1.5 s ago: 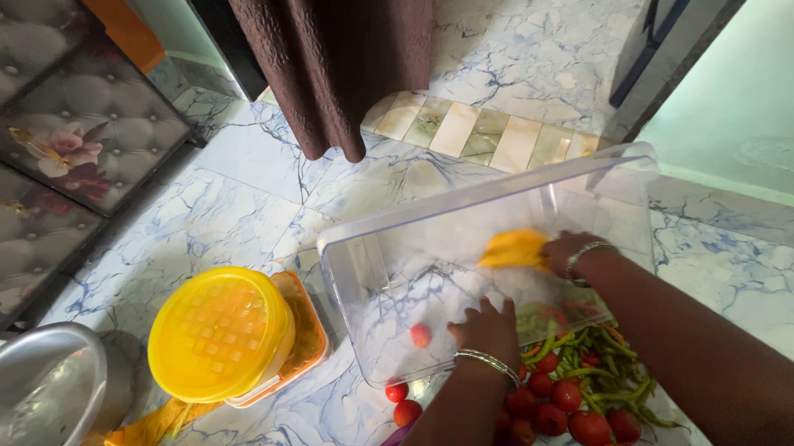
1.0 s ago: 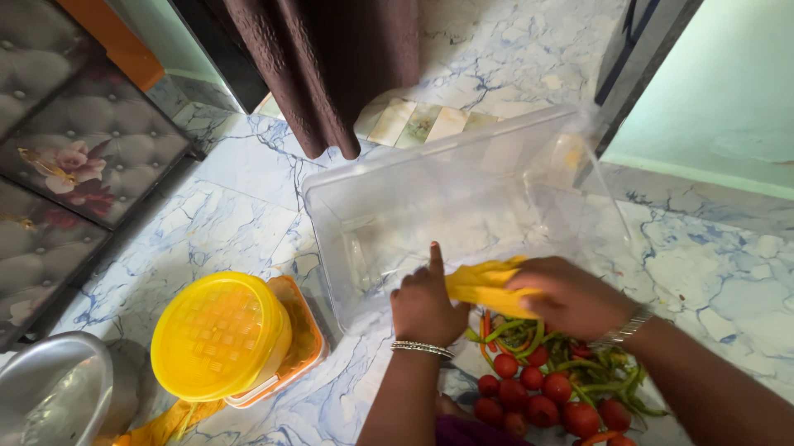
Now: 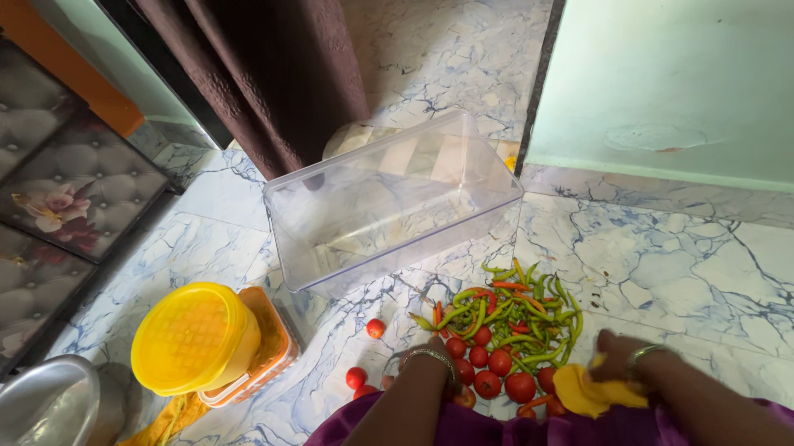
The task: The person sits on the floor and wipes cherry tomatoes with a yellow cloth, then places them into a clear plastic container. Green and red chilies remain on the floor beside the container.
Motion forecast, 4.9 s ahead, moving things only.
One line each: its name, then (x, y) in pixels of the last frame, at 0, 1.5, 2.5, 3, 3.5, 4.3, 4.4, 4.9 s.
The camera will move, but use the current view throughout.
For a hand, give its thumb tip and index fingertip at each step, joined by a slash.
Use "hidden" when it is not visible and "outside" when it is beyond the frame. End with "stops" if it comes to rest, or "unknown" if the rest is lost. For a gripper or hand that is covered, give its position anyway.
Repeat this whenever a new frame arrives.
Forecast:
yellow wiping cloth: (593, 390) hidden (505, 392) (497, 377) (503, 380) (508, 376) (512, 357) (608, 282)
red tomato: (366, 394) (366, 394) (366, 394) (366, 394) (366, 394) (369, 372) (364, 336) (509, 277)
small red tomato: (356, 378) (356, 378) (356, 378) (356, 378) (361, 367) (382, 311) stops
orange-red tomato: hidden (516, 377) (509, 326) (516, 322) stops
left hand: (463, 392)/(452, 359) (467, 413)/(475, 390) (472, 379)/(476, 363) (369, 343)/(350, 327) (366, 384)/(330, 345) (380, 382)/(369, 367) (375, 348)/(368, 333) (497, 264)/(487, 250)
right hand: (587, 378)/(597, 346) (567, 405)/(569, 410) (500, 368)/(483, 370) (501, 362)/(479, 348) (497, 362)/(485, 353) (505, 347)/(498, 343) (509, 326)/(502, 325) (654, 233)/(621, 233)

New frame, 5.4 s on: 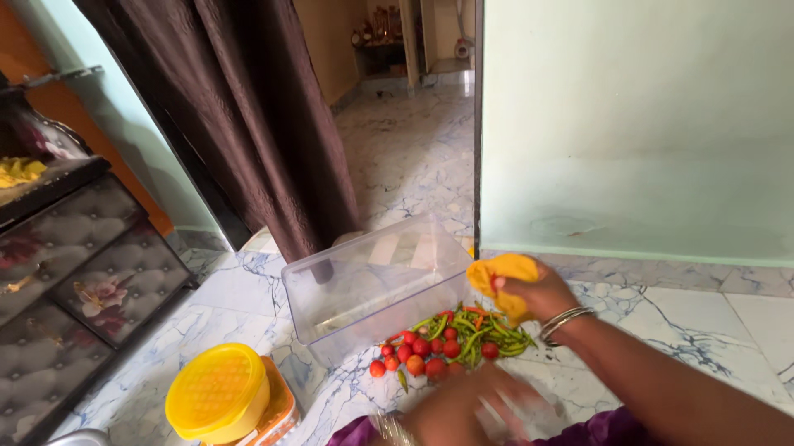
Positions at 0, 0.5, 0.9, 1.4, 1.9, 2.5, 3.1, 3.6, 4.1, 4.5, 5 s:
yellow wiping cloth: (504, 280) (725, 272) (541, 269) (466, 283) (469, 307) (443, 306) (474, 301) (472, 317) (459, 311) (473, 310) (455, 319)
red tomato: (495, 284) (699, 284) (527, 282) (447, 276) (449, 289) (421, 286) (438, 286) (449, 302) (434, 293) (447, 303) (432, 301)
left hand: (463, 355)/(466, 325) (460, 318)/(459, 289) (443, 324)/(439, 298) (437, 300)/(432, 283) (464, 331)/(453, 321) (445, 326)/(428, 305) (448, 317)/(449, 298) (463, 327)/(457, 326) (454, 326)/(440, 308) (468, 339)/(455, 319) (441, 326)/(434, 305)
right hand: (497, 281)/(496, 266) (694, 272)/(686, 246) (529, 267)/(524, 251) (463, 278)/(462, 271) (473, 289)/(465, 300) (442, 325)/(435, 301) (492, 287)/(469, 290) (473, 303)/(468, 309) (463, 312)/(453, 301) (469, 303)/(468, 309) (453, 317)/(452, 309)

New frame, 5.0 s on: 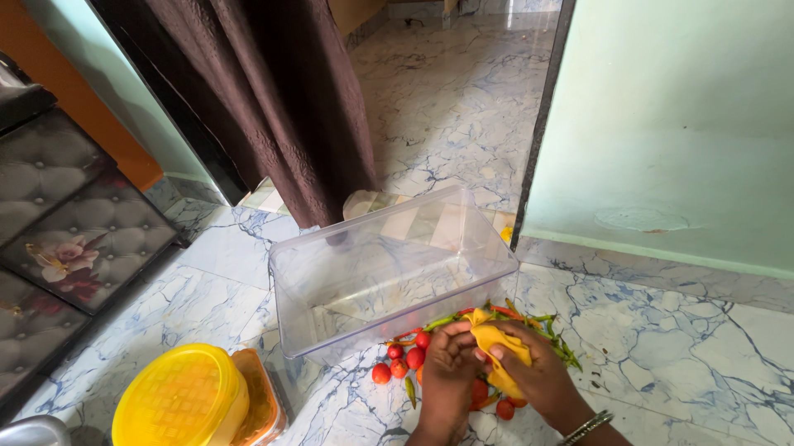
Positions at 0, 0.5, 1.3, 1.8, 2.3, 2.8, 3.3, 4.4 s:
yellow wiping cloth: (500, 347) (529, 339) (529, 339) (504, 347) (533, 336) (523, 346) (500, 346) (520, 346)
red tomato: (486, 361) (512, 359) (515, 360) (508, 357) (500, 355) (502, 357) (481, 354) (382, 291)
left hand: (481, 357)/(473, 328) (497, 356)/(498, 346) (503, 370)/(501, 344) (506, 375)/(499, 350) (495, 360)/(494, 342) (505, 373)/(494, 338) (482, 352)/(489, 339) (458, 404)/(460, 374)
right hand: (498, 347)/(495, 330) (532, 323)/(522, 326) (535, 320)/(522, 318) (506, 349)/(508, 341) (556, 316)/(535, 305) (520, 336)/(512, 330) (497, 363)/(499, 335) (520, 333)/(516, 328)

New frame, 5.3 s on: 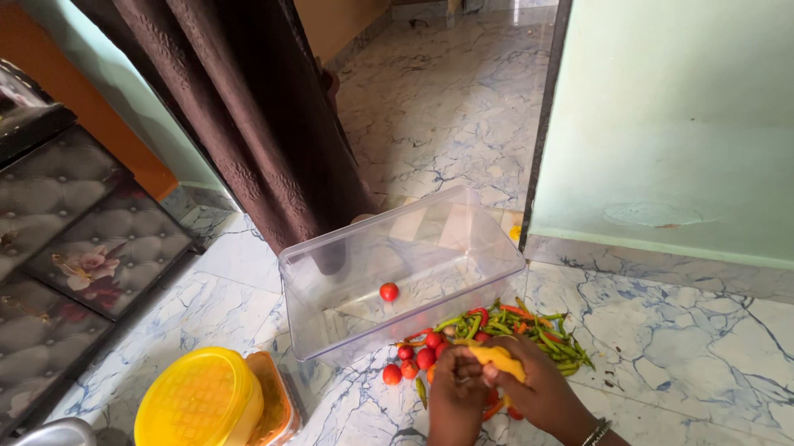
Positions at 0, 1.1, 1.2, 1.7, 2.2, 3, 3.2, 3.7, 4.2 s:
yellow wiping cloth: (499, 362) (504, 367) (524, 378) (501, 355) (522, 356) (522, 343) (544, 344) (507, 364) (546, 341)
large red tomato: hidden (488, 362) (506, 368) (485, 354) (504, 364) (508, 369) (513, 365) (494, 368) (511, 364)
left hand: (493, 377)/(474, 352) (499, 380)/(488, 344) (500, 385)/(500, 350) (481, 361)/(484, 344) (510, 385)/(497, 352) (524, 394)/(501, 353) (516, 382)/(501, 344) (492, 361)/(483, 353) (493, 364)/(497, 347)
right hand: (492, 373)/(491, 345) (512, 347)/(491, 335) (514, 356)/(496, 349) (504, 359)/(508, 326) (520, 341)/(517, 344) (515, 344)/(512, 334) (565, 318)/(535, 317) (504, 352)/(497, 347) (558, 316)/(546, 310)

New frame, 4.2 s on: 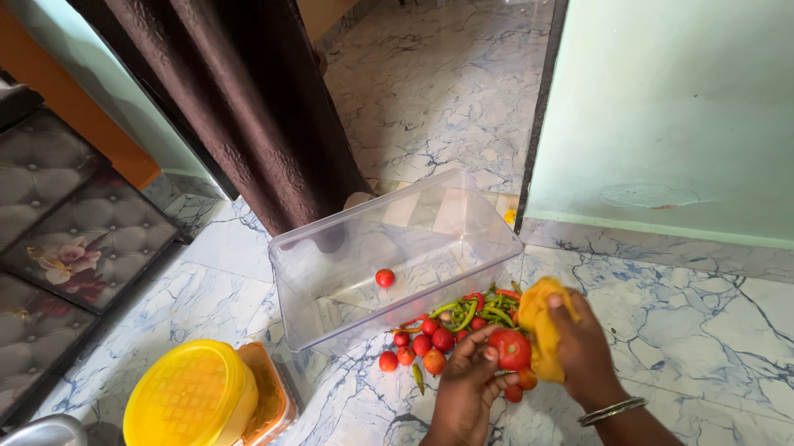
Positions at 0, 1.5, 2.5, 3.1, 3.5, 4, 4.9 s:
yellow wiping cloth: (545, 325) (496, 340) (513, 346) (523, 372) (502, 345) (530, 387) (513, 365)
large red tomato: (510, 349) hidden (497, 362) (504, 353) (488, 353) (512, 361) (509, 355)
left hand: (492, 350)/(495, 333) (490, 358)/(494, 341) (496, 356)/(504, 343) (508, 374)/(498, 339) (500, 360)/(491, 340) (510, 375)/(503, 341) (505, 369)/(504, 339)
right hand: (557, 299)/(544, 294) (503, 339)/(505, 331) (512, 318)/(504, 325) (513, 325)/(490, 324) (503, 347)/(491, 331) (519, 322)/(498, 332) (507, 334)/(496, 320)

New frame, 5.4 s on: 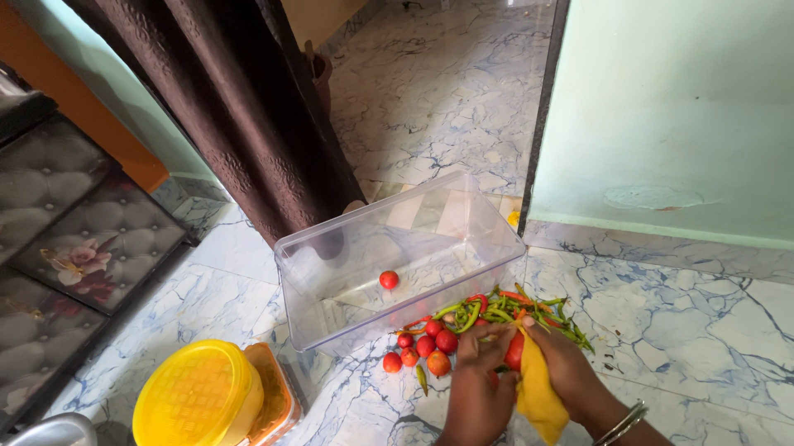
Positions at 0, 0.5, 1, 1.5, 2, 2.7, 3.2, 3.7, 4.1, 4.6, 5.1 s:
yellow wiping cloth: (538, 388) (523, 376) (520, 361) (533, 377) (517, 404) (523, 380) (533, 371) (511, 367) (537, 339) (511, 368) (503, 371)
large red tomato: (514, 351) (500, 353) (433, 325) (336, 317) stops
small red tomato: (510, 395) (510, 395) (510, 395) (510, 395) (511, 369) (511, 337) (500, 334) (488, 330) (487, 340) (495, 346) hidden
left hand: (509, 377)/(508, 331) (512, 375)/(517, 341) (418, 313)/(435, 309) (390, 312)/(412, 311) (477, 350)/(481, 346) (502, 358)/(502, 343) (499, 358)/(497, 345) (482, 339)/(482, 328) (489, 342)/(492, 322) (498, 351)/(497, 344) (483, 350)/(489, 334)
right hand: (529, 323)/(508, 340) (518, 321)/(495, 329) (518, 325)/(513, 314) (516, 347)/(516, 338) (512, 391)/(507, 371) (515, 324)/(504, 337) (523, 311)/(515, 321) (499, 342)/(486, 314) (543, 300)/(534, 297) (508, 326)/(505, 320) (489, 352)/(483, 327)

